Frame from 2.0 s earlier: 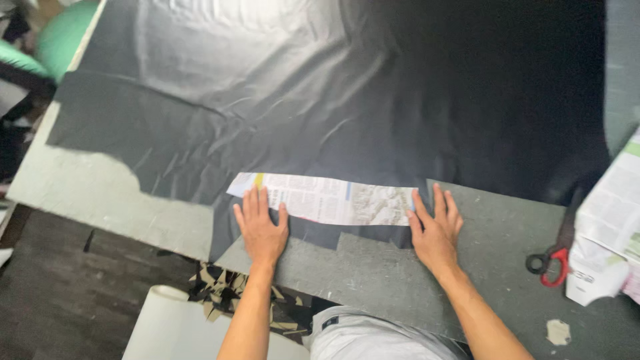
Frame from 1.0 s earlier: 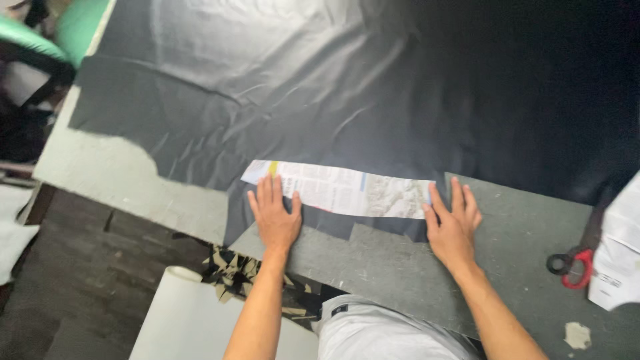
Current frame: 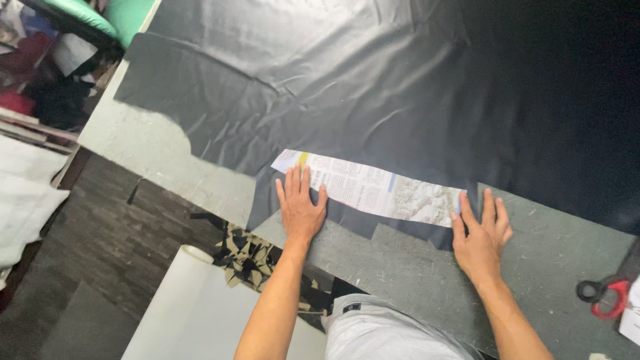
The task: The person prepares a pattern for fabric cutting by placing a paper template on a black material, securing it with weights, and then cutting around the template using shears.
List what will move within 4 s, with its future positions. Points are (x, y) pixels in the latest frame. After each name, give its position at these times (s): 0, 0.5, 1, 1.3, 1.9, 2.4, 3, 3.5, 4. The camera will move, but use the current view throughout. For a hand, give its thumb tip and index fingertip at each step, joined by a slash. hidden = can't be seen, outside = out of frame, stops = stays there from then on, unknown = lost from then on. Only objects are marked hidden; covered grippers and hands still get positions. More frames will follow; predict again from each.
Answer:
left hand: (322, 187)/(305, 167) (327, 188)/(310, 166) (328, 187)/(312, 165) (326, 188)/(309, 166) (326, 187)/(308, 167) (328, 187)/(310, 164) (335, 191)/(311, 167) stops

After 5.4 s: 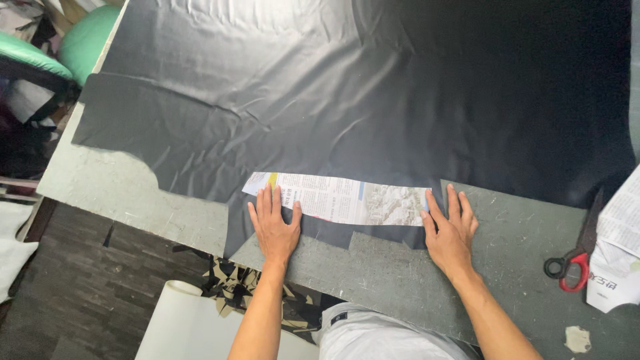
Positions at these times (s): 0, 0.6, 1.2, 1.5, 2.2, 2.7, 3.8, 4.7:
newspaper pattern template: (338, 200) (332, 198) (335, 204) (337, 208) (309, 195) (310, 202) stops
left hand: (298, 205)/(276, 187) (382, 232)/(374, 183) (382, 238)/(380, 197) (379, 225)/(380, 208) (251, 185)/(252, 186) (249, 195)/(214, 187) (251, 198)/(247, 178) (252, 201)/(246, 182)
right hand: (423, 216)/(426, 195) (422, 216)/(427, 192) (424, 211)/(429, 190) (461, 200)/(466, 182) (379, 214)/(378, 203) (384, 213)/(394, 204) (396, 213)/(415, 206) (400, 213)/(416, 204)

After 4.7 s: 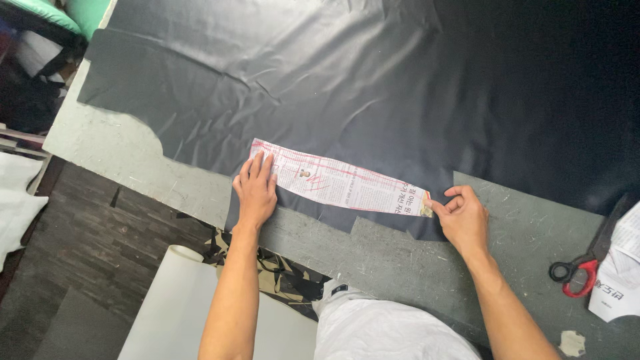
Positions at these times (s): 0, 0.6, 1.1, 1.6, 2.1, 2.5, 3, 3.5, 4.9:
left hand: (275, 177)/(270, 157) (259, 177)/(253, 157) (259, 177)/(255, 157) (259, 178)/(254, 158) (259, 177)/(254, 157) (258, 176)/(252, 159) (264, 178)/(254, 158) (267, 177)/(256, 155) (267, 177)/(261, 152)
right hand: (429, 203)/(446, 196) (431, 200)/(448, 196) (433, 197)/(448, 194) (433, 197)/(448, 195) (432, 195)/(447, 194) (432, 195)/(448, 194) (434, 194)/(448, 193) (439, 194)/(452, 193) (439, 200)/(452, 199)

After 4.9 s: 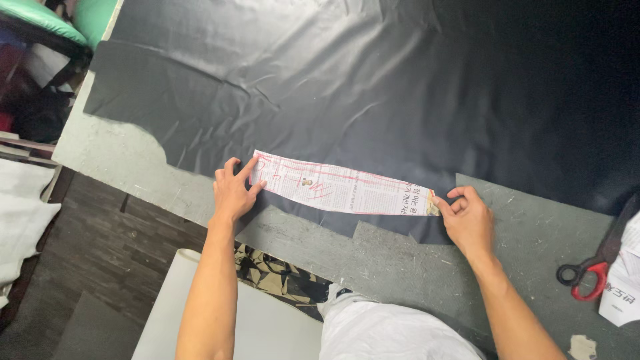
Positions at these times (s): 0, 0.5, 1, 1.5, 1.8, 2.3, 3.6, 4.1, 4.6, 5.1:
newspaper pattern template: (341, 189) (343, 188) (332, 189) (332, 188) (329, 185) (329, 188) (330, 198) (340, 214) (355, 189) (352, 190)
silver long-shackle padlock: outside outside outside outside outside outside outside outside (500, 141) (278, 164)
left hand: (263, 185)/(256, 160) (258, 181)/(256, 157) (258, 175)/(253, 164) (286, 193)/(251, 161) (288, 190)/(253, 157) (289, 194)/(254, 162) (287, 192)/(258, 157) (291, 190)/(262, 156) (302, 189)/(270, 152) (305, 191)/(252, 149)
right hand: (436, 200)/(449, 199) (437, 199)/(451, 197) (431, 200)/(445, 197) (432, 196)/(446, 195) (492, 201)/(501, 194) (590, 231)/(629, 218) outside outside unknown

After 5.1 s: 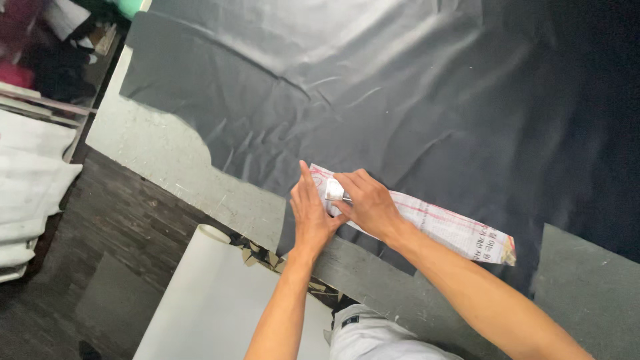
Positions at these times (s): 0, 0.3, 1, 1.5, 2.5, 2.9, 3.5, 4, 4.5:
newspaper pattern template: (410, 222) (410, 217) (414, 210) (418, 206) (434, 206) (433, 207) (434, 209) (434, 205) (424, 205)
silver long-shackle padlock: (338, 192) (330, 189) (356, 178) stops
round metal bearing weight: hidden hidden hidden hidden hidden hidden hidden outside (590, 305)
left hand: (351, 213)/(300, 164) (340, 206)/(309, 165) (366, 209)/(347, 165) (507, 244)/(510, 222) (514, 241)/(514, 220) (513, 239)/(512, 218) (514, 244)/(517, 224) (523, 244)/(525, 224) (522, 250)/(525, 223)
right hand: (338, 204)/(337, 176) (331, 206)/(328, 175) (495, 254)/(503, 223) (513, 258)/(525, 224) outside outside outside outside (592, 312)/(596, 285)

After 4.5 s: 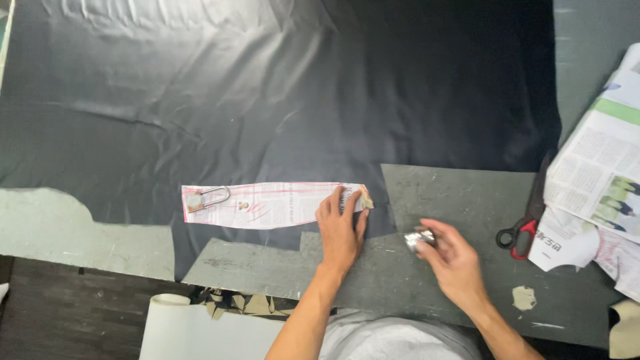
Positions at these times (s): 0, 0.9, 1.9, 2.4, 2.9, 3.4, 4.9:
newspaper pattern template: (274, 204) (274, 195) (268, 199) (268, 202) (269, 201) (286, 187) (280, 183)
silver long-shackle padlock: (206, 199) (206, 199) (205, 191) (205, 195) (205, 194) (209, 183) (203, 180)
round metal bearing weight: (420, 240) (357, 184) stops
shears with red and black handles: (526, 221) (531, 203) (546, 205) stops
left hand: (365, 213)/(356, 191) (277, 199)/(262, 176) (212, 202)/(202, 182) (210, 207)/(201, 186) (210, 205)/(201, 185) (212, 194)/(189, 170) (198, 194)/(192, 168)
right hand: (419, 245)/(421, 222) (482, 227)/(497, 210) (590, 253)/(610, 252) (576, 242)/(593, 246) (601, 252)/(627, 236) (534, 248)/(536, 226) (387, 205)/(378, 184)

